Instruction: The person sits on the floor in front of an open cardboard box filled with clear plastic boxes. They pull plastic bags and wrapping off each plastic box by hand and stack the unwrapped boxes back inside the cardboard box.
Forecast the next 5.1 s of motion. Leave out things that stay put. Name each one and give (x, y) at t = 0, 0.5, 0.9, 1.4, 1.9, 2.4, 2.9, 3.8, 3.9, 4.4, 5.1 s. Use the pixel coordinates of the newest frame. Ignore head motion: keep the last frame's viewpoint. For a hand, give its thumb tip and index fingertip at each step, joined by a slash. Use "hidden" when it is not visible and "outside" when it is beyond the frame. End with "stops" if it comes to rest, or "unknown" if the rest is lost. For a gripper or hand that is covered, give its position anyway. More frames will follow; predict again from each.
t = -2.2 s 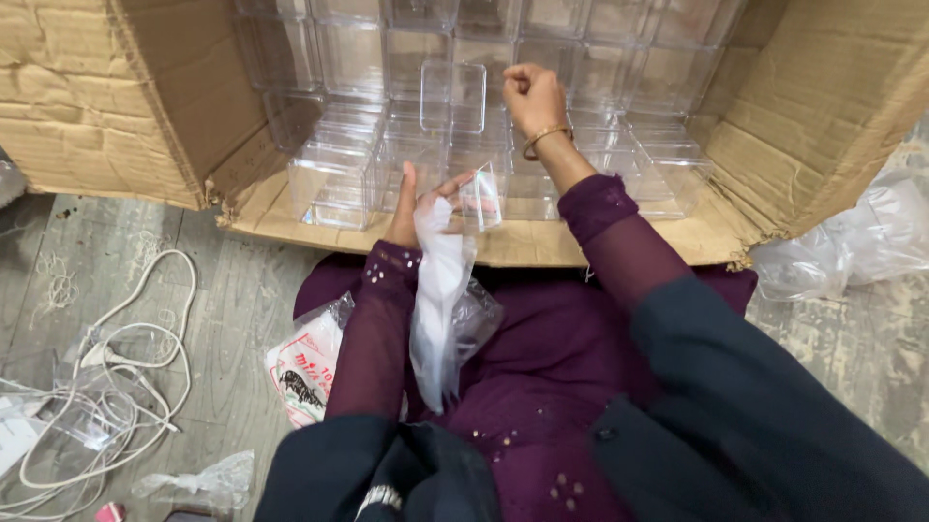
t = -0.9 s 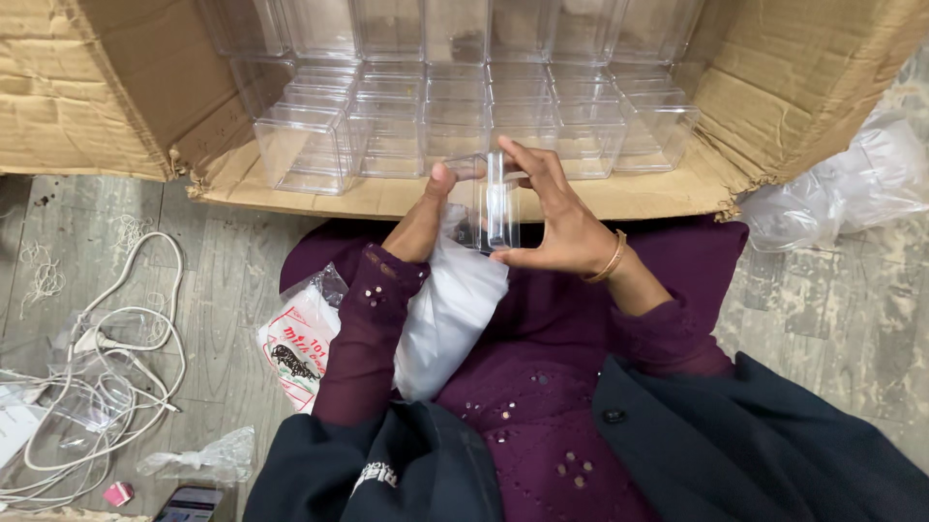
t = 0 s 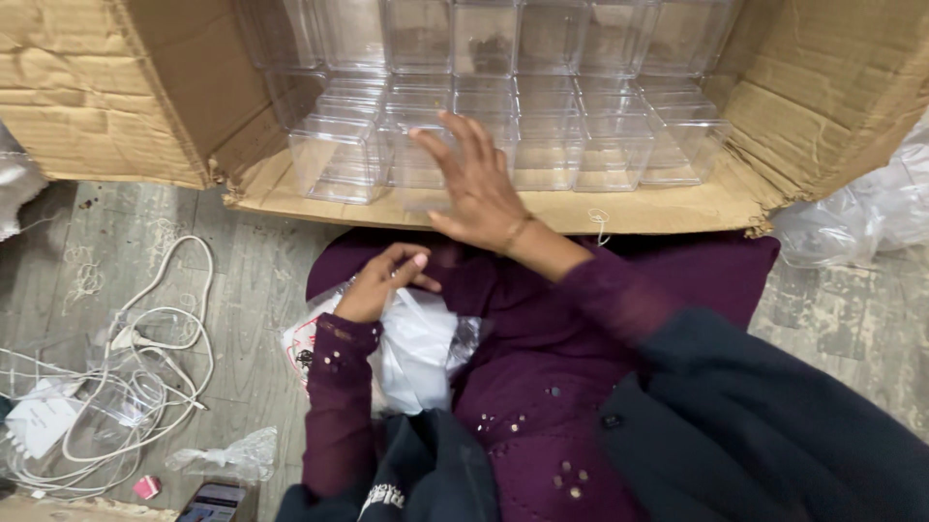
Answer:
bundle of white plastic bags: (417, 348) (445, 323) (487, 298) (489, 293) (495, 300) (484, 325) (442, 348) (474, 347) (474, 347) (482, 350) (453, 354)
clear plastic box: hidden hidden hidden hidden (690, 126) (545, 192) (473, 231) (520, 226) (519, 226) (526, 224) (495, 207)
clear plastic lid: hidden hidden hidden hidden (618, 199) (578, 327) (568, 275) (568, 235) (568, 235) (571, 237) (522, 212)
left hand: (422, 256)/(431, 255) (458, 219)/(470, 213) (521, 190)/(527, 180) (519, 188)/(525, 181) (529, 180)/(540, 172) (475, 213)/(535, 182) (422, 241)/(484, 219) (475, 238)/(517, 209) (475, 238)/(515, 209) (491, 240)/(524, 211) (456, 248)/(472, 223)
right hand: (432, 214)/(422, 132) (585, 78)/(612, 45) (727, 17)/outside (730, 15)/outside (730, 112)/(775, 70) (584, 178)/(560, 186) (588, 238)/(580, 226) (537, 280)/(570, 161) (537, 280)/(572, 160) (538, 286)/(561, 168) (503, 252)/(503, 149)

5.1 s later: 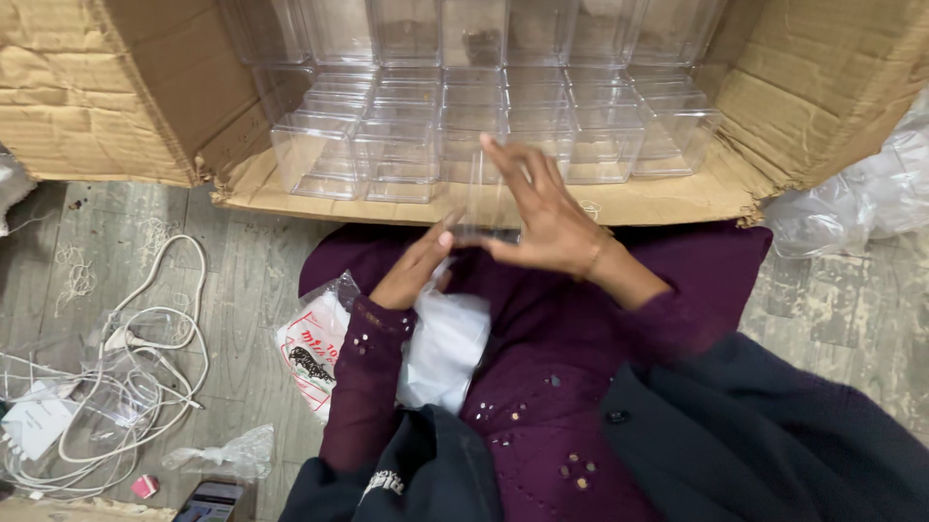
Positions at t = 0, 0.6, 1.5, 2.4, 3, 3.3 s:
bundle of white plastic bags: (444, 345) (453, 321) (468, 343) (454, 334) (458, 331) (479, 314)
clear plastic box: (483, 196) (478, 197) (489, 217) (485, 195) (472, 161) (472, 161)
clear plastic lid: (505, 196) (474, 196) (513, 225) (503, 203) hidden hidden
left hand: (445, 238)/(462, 213) (456, 230)/(444, 155) (449, 196)/(506, 204) (433, 205)/(456, 210) (471, 216)/(484, 214) (507, 214)/(513, 207)
right hand: (492, 241)/(489, 135) (493, 230)/(506, 131) (509, 285)/(512, 157) (498, 248)/(503, 153) (627, 182)/(652, 150) (778, 250)/(782, 233)

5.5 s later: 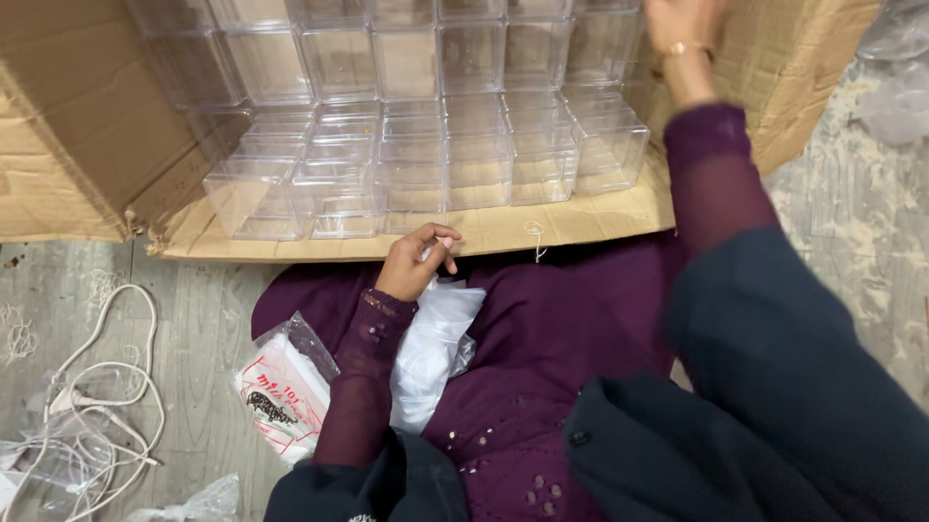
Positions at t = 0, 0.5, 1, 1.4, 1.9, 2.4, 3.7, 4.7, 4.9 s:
bundle of white plastic bags: (430, 348) (430, 352) (432, 340) (431, 335) (439, 343) (445, 359) (455, 369) (443, 335) (445, 335)
clear plastic box: hidden hidden hidden hidden (585, 127) (472, 242) (480, 245) (551, 184) (551, 184)
left hand: (449, 241)/(457, 237) (451, 238)/(456, 246) (448, 235)/(455, 231) (449, 233)/(459, 229) (455, 228)/(467, 219) (432, 224)/(453, 197) (462, 242)/(463, 204) (470, 227)/(478, 223) (464, 226)/(474, 224)

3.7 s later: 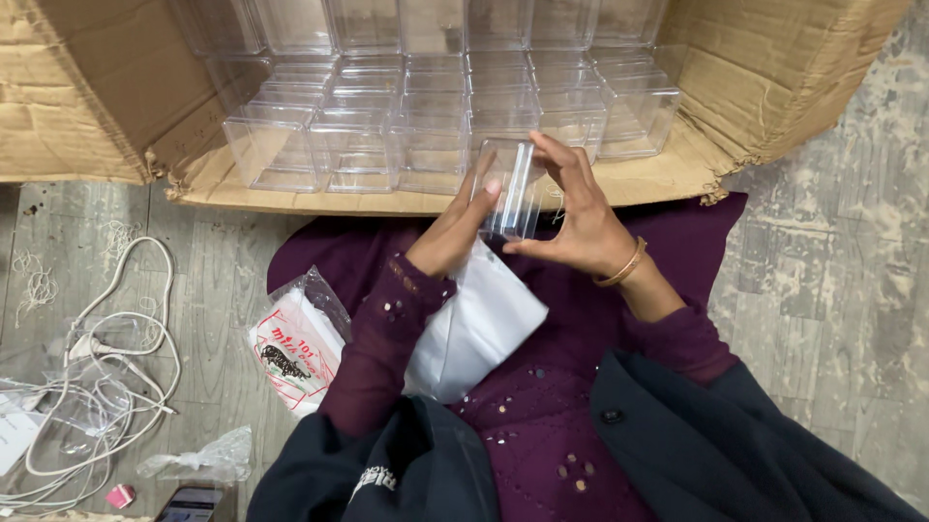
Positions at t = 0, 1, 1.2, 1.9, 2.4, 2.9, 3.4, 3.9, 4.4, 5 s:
bundle of white plastic bags: (475, 319) (460, 291) (461, 292) (464, 288) (488, 274) (517, 254) (518, 264) (517, 254) (522, 251) (548, 249)
clear plastic box: (508, 188) (571, 145) stops
clear plastic box: hidden hidden hidden (718, 43) (648, 137) stops
thin clear plastic bag: hidden hidden hidden hidden hidden hidden (557, 218) (550, 229) (618, 208) (654, 200)
left hand: (489, 186)/(488, 154) (492, 182)/(499, 180) (486, 182)/(495, 182) (487, 176)/(496, 180) (503, 153)/(506, 137) (526, 166)/(526, 137) (549, 168)/(553, 160) (550, 139)/(547, 160) (597, 160)/(578, 167) (626, 145)/(628, 107)
right hand: (507, 251)/(533, 132) (613, 130)/(635, 109) (698, 29)/outside (757, 50)/(771, 9) (665, 142)/(668, 102) (552, 198)/(547, 195) (586, 180)/(589, 178) (650, 159)/(632, 156) (714, 167)/(705, 167) (742, 157)/(731, 131)

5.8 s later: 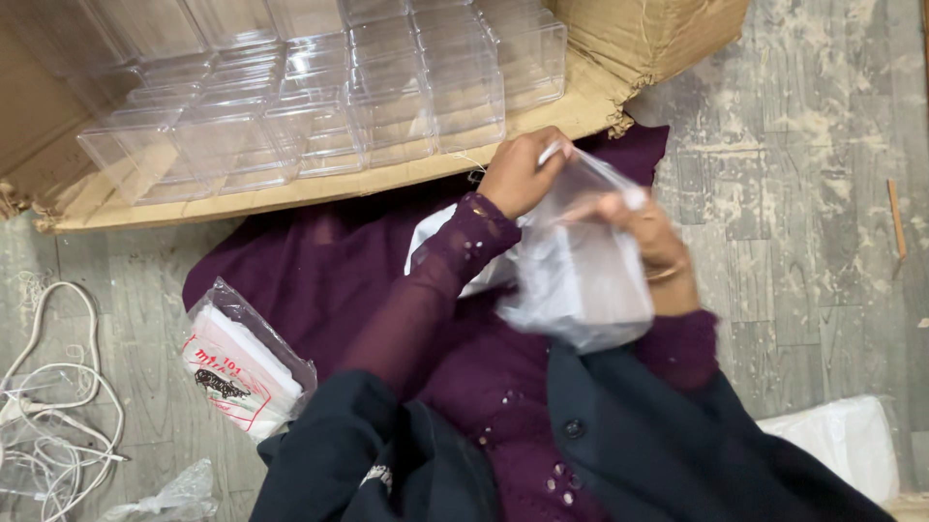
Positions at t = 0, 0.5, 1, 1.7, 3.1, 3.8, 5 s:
bundle of white plastic bags: (443, 244) (484, 251) (472, 235) (457, 242) (446, 263) (482, 237) (433, 239)
thin clear plastic bag: (584, 261) (690, 203) hidden hidden hidden hidden hidden
thin clear plastic bag: hidden hidden hidden (475, 213) (506, 248) (702, 158) hidden
left hand: (560, 154)/(565, 154) (509, 173)/(523, 174) (470, 148)/(497, 149) (432, 148)/(446, 156) (494, 136)/(494, 135) (482, 155)/(490, 145) (368, 134)/(373, 153)
right hand: (614, 213)/(582, 220) (741, 186)/(734, 188) (516, 188)/(521, 159) (512, 156)/(505, 175) (544, 186)/(492, 193) (756, 168)/(747, 164) (519, 124)/(509, 145)

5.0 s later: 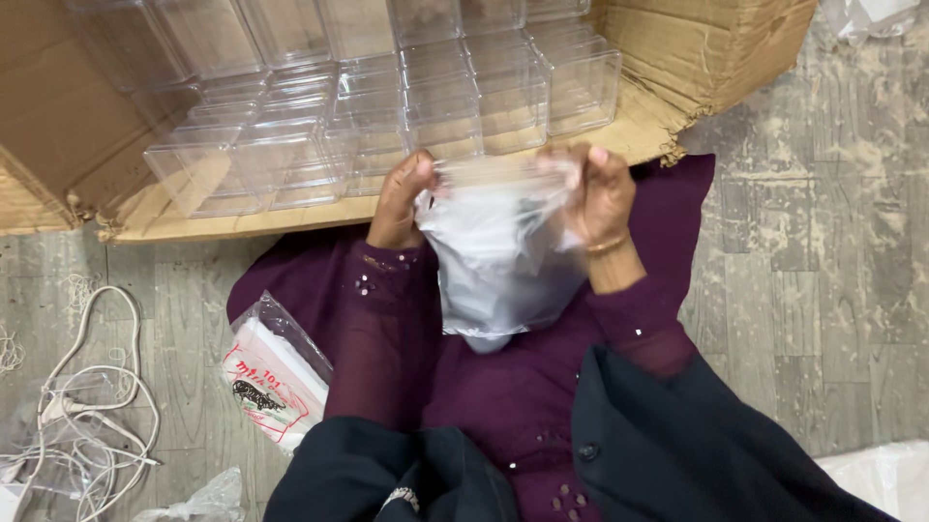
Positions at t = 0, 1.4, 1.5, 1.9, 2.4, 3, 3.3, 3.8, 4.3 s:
bundle of white plastic bags: (486, 268) (474, 306) (475, 316) (492, 293) (503, 272) (500, 283) (494, 281) (420, 280) (419, 288)
thin clear plastic bag: (502, 244) (510, 259) (507, 266) (572, 273) (755, 182) hidden hidden hidden hidden
thin clear plastic bag: hidden hidden hidden hidden hidden hidden (497, 233) (419, 236) (414, 260)
left hand: (428, 161)/(431, 180) (456, 197)/(460, 191) (461, 181)/(462, 182) (519, 167)/(521, 161) (502, 183)/(514, 174) (487, 195)/(504, 181) (478, 187)/(474, 190) (372, 180)/(371, 159) (360, 182)/(379, 191)
right hand: (589, 159)/(577, 179) (542, 179)/(540, 176) (551, 175)/(545, 176) (598, 218)/(568, 211) (819, 186)/(795, 177) (523, 205)/(524, 196) (514, 194)/(512, 186) (467, 155)/(459, 167) (392, 169)/(391, 169)

